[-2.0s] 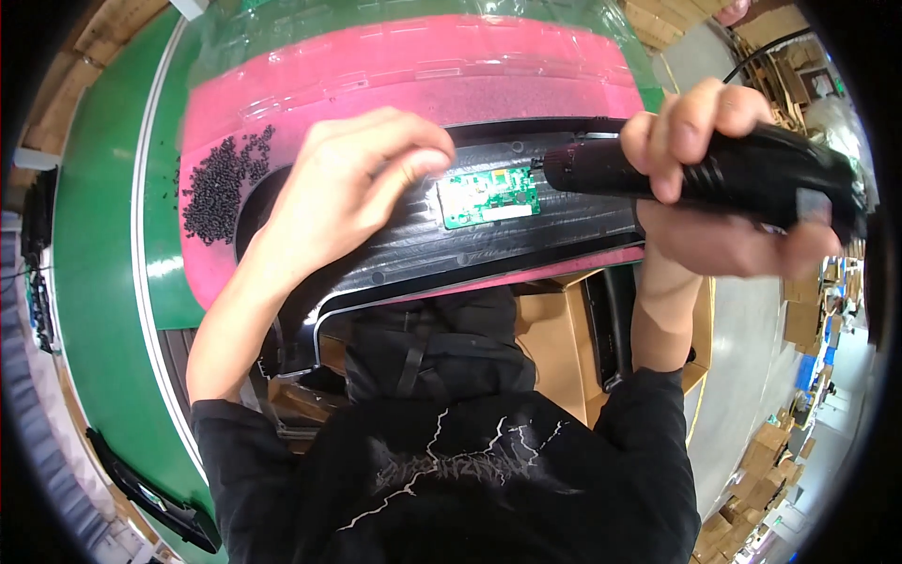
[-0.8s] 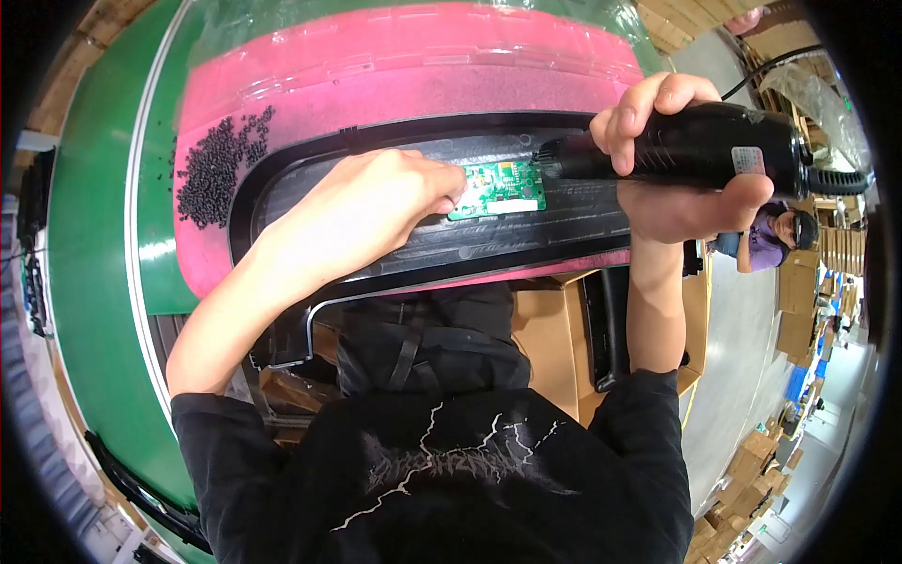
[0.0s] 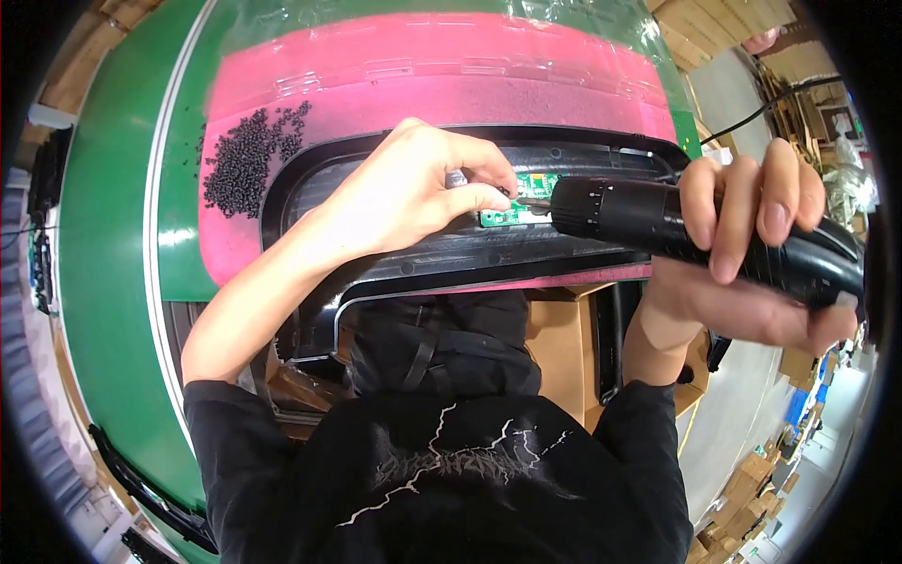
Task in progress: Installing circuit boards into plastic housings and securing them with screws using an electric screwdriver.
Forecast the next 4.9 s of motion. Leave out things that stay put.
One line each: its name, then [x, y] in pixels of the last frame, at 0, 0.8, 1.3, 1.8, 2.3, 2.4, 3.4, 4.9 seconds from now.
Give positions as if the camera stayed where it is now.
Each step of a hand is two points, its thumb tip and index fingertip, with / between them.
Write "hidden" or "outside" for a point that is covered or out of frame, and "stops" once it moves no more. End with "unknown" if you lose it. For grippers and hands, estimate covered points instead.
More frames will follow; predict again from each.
black electric screwdriver: [698, 228] [659, 142] [647, 115] [680, 171] [683, 200] [668, 193] [632, 194] [707, 251]
left hand: [503, 200]/[506, 186] [450, 134]/[448, 126] [437, 169]/[435, 159] [449, 176]/[446, 168] [466, 190]/[474, 169] [457, 175]/[464, 153] [440, 205]/[447, 186] [511, 298]/[546, 160]
right hand: [837, 352]/[803, 218] [759, 215]/[587, 84] [640, 89]/[487, 55] [821, 239]/[685, 90] [822, 304]/[730, 158] [784, 275]/[646, 150] [665, 348]/[522, 158] [826, 414]/[800, 261]

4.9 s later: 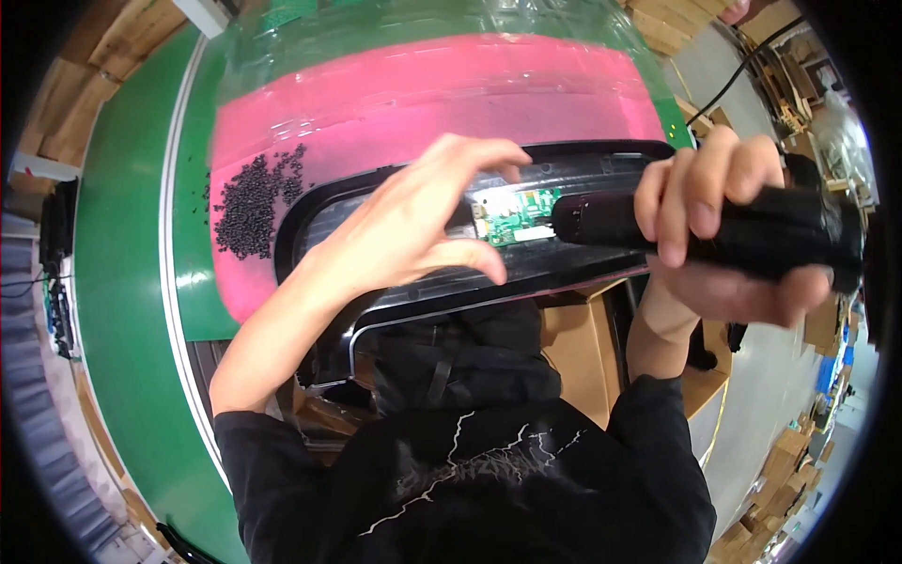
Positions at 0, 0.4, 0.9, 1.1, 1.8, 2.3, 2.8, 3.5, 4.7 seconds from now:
black electric screwdriver: [705, 228] [688, 192] [685, 209] [671, 225] [687, 202] [683, 182] [622, 94] [582, 86] [582, 86]
black plastic housing: [465, 233] [465, 233] [465, 233] [465, 233] [465, 233] [465, 233] [465, 233] [270, 149] [129, 422]
green circuit board: [517, 216] [517, 216] [517, 216] [517, 216] [517, 216] [517, 216] [517, 216] [216, 183] [128, 420]
left hand: [502, 288]/[512, 164] [447, 206]/[460, 178] [482, 224]/[476, 187] [492, 234]/[488, 206] [473, 212]/[479, 193] [447, 178]/[459, 164] [296, 312]/[289, 336] [187, 446]/[183, 383] [142, 411]/[156, 363]
right hand: [821, 332]/[741, 188] [762, 213]/[673, 141] [797, 285]/[713, 168] [805, 341]/[744, 192] [770, 223]/[672, 152] [716, 214]/[629, 149] [678, 71]/[663, 73] [790, 237]/[791, 247] [693, 267]/[702, 267]

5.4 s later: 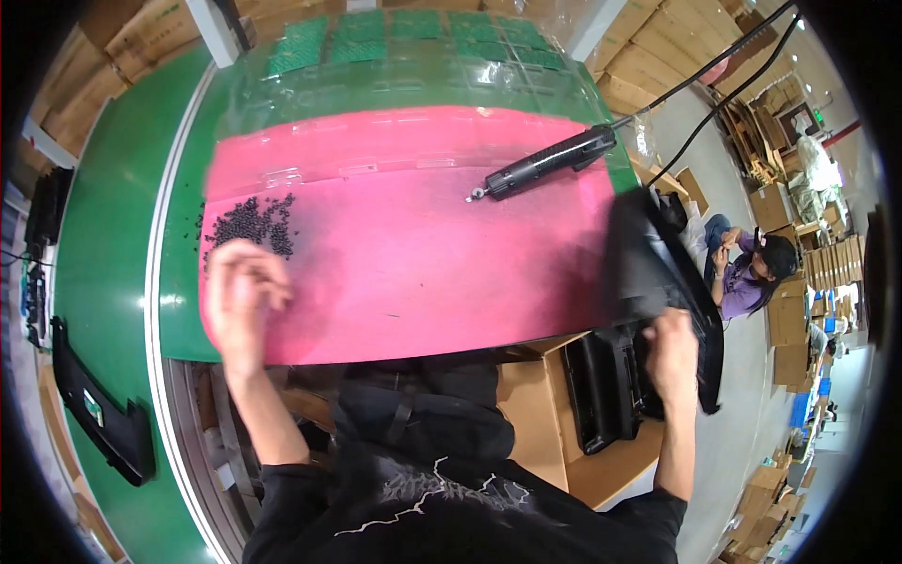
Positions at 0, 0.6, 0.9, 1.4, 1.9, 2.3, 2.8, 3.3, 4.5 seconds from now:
black electric screwdriver: [550, 161] [550, 161] [550, 161] [550, 161] [550, 161] [550, 161] [550, 161] [550, 161] [454, 100]
black plastic housing: [662, 289] [418, 266] stops
green circuit board: hidden hidden [491, 49] [459, 20] [444, 161] [448, 250] [439, 237] [433, 221] hidden
left hand: [253, 272]/[261, 246] [280, 299]/[272, 303] [278, 305]/[269, 309] [269, 295]/[258, 295] [406, 220]/[398, 151] [411, 275]/[413, 228] [401, 263]/[405, 218] [394, 253]/[407, 200] [387, 196]/[390, 201]
right hand: [650, 333]/[654, 323] [513, 89]/[505, 62] [497, 68]/[478, 36] [450, 44]/outside [475, 176]/[490, 98] [485, 268]/[487, 224] unknown

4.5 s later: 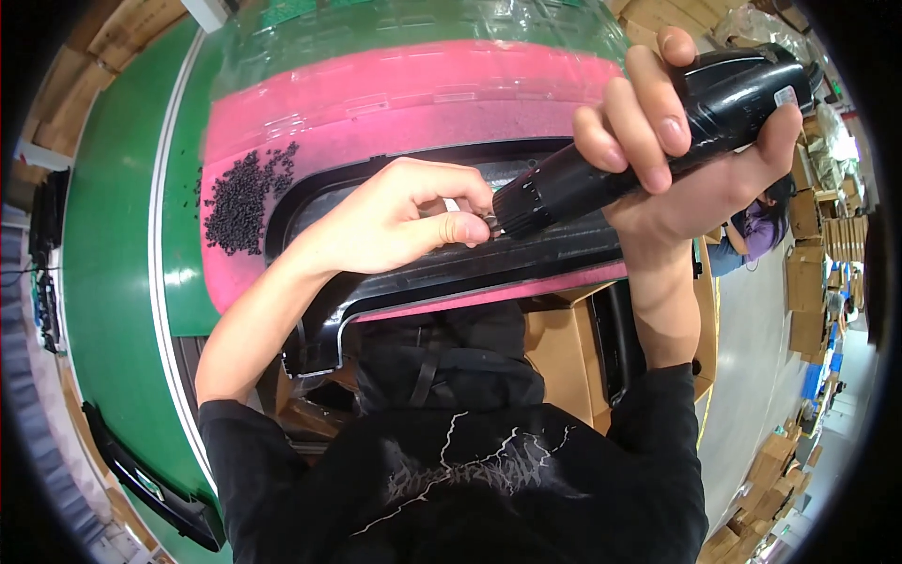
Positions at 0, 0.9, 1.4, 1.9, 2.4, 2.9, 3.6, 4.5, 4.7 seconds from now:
black electric screwdriver: [648, 144] [656, 173] [659, 185] [664, 198] [668, 206] [663, 212] [664, 221] [667, 233] [666, 231]
left hand: [485, 224]/[483, 225] [465, 186]/[472, 188] [470, 191]/[479, 191] [474, 186]/[481, 187] [482, 171]/[484, 181] [486, 171]/[493, 183] [479, 165]/[489, 189] [484, 163]/[489, 199] [485, 165]/[488, 198]
right hand: [802, 134]/[677, 43] [836, 259]/[757, 122] [835, 305]/[761, 147] [830, 316]/[779, 168] [822, 344]/[785, 185] [806, 353]/[768, 192] [777, 398]/[753, 218] [777, 421]/[770, 238] [775, 432]/[754, 238]

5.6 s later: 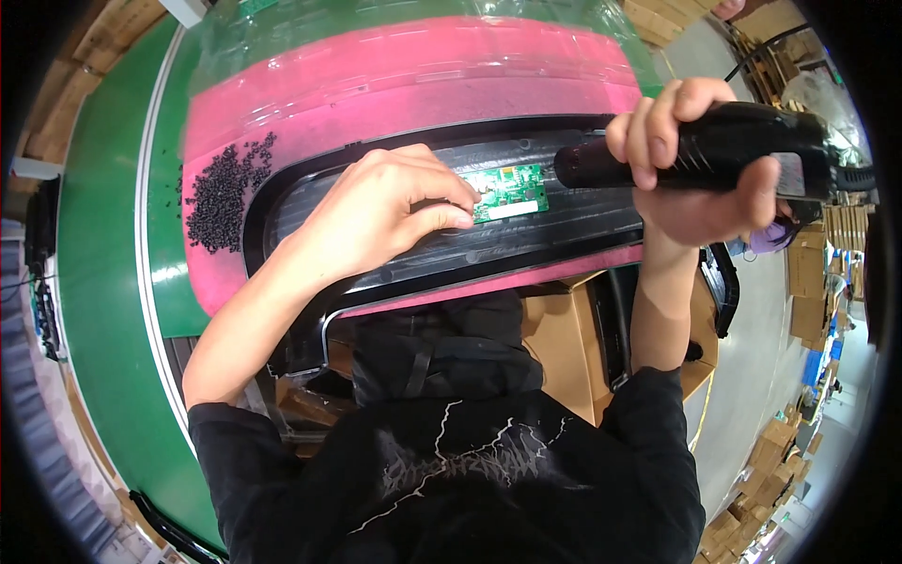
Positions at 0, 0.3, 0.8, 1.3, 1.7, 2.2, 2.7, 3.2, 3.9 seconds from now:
black electric screwdriver: [693, 152] [680, 141] [652, 101] [684, 128] [723, 207] [732, 192] [714, 169] [697, 146] [662, 94]
left hand: [465, 214]/[462, 203] [460, 214]/[452, 203] [454, 222]/[446, 211] [467, 216]/[457, 207] [477, 180]/[486, 176] [491, 228]/[481, 166] [488, 224]/[477, 171] [488, 227]/[480, 173] [491, 229]/[480, 179]
right hand: [788, 190]/[690, 99] [749, 151]/[649, 91] [672, 89]/[609, 76] [776, 126]/[671, 66] [850, 319]/[808, 192] [827, 268]/[763, 152] [805, 222]/[724, 122] [783, 184]/[681, 97] [692, 87]/[598, 63]

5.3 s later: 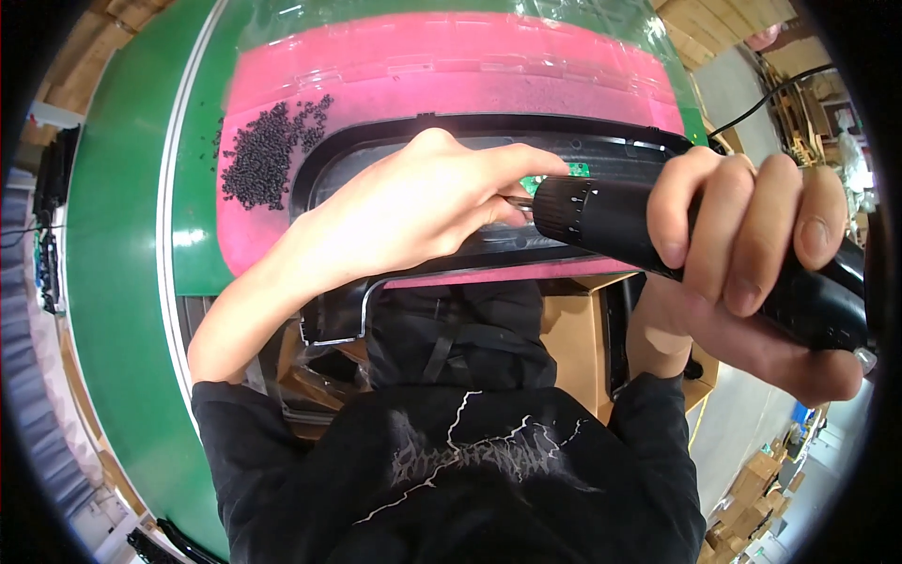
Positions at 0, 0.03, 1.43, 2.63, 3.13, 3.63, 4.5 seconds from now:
black electric screwdriver: [698, 243] [693, 240] [653, 193] [648, 181] [680, 202] [729, 246] [719, 171]
left hand: [499, 210]/[552, 168] [499, 210]/[554, 168] [469, 177]/[522, 131] [312, 129]/[314, 112] [339, 101]/[339, 85] [495, 193]/[500, 173] [279, 230]/[253, 223]
right hand: [795, 448]/[815, 256] [795, 443]/[809, 244] [800, 341]/[724, 156] [692, 212]/[603, 143] [797, 317]/[709, 166] [830, 413]/[836, 260] [773, 184]/[699, 136]

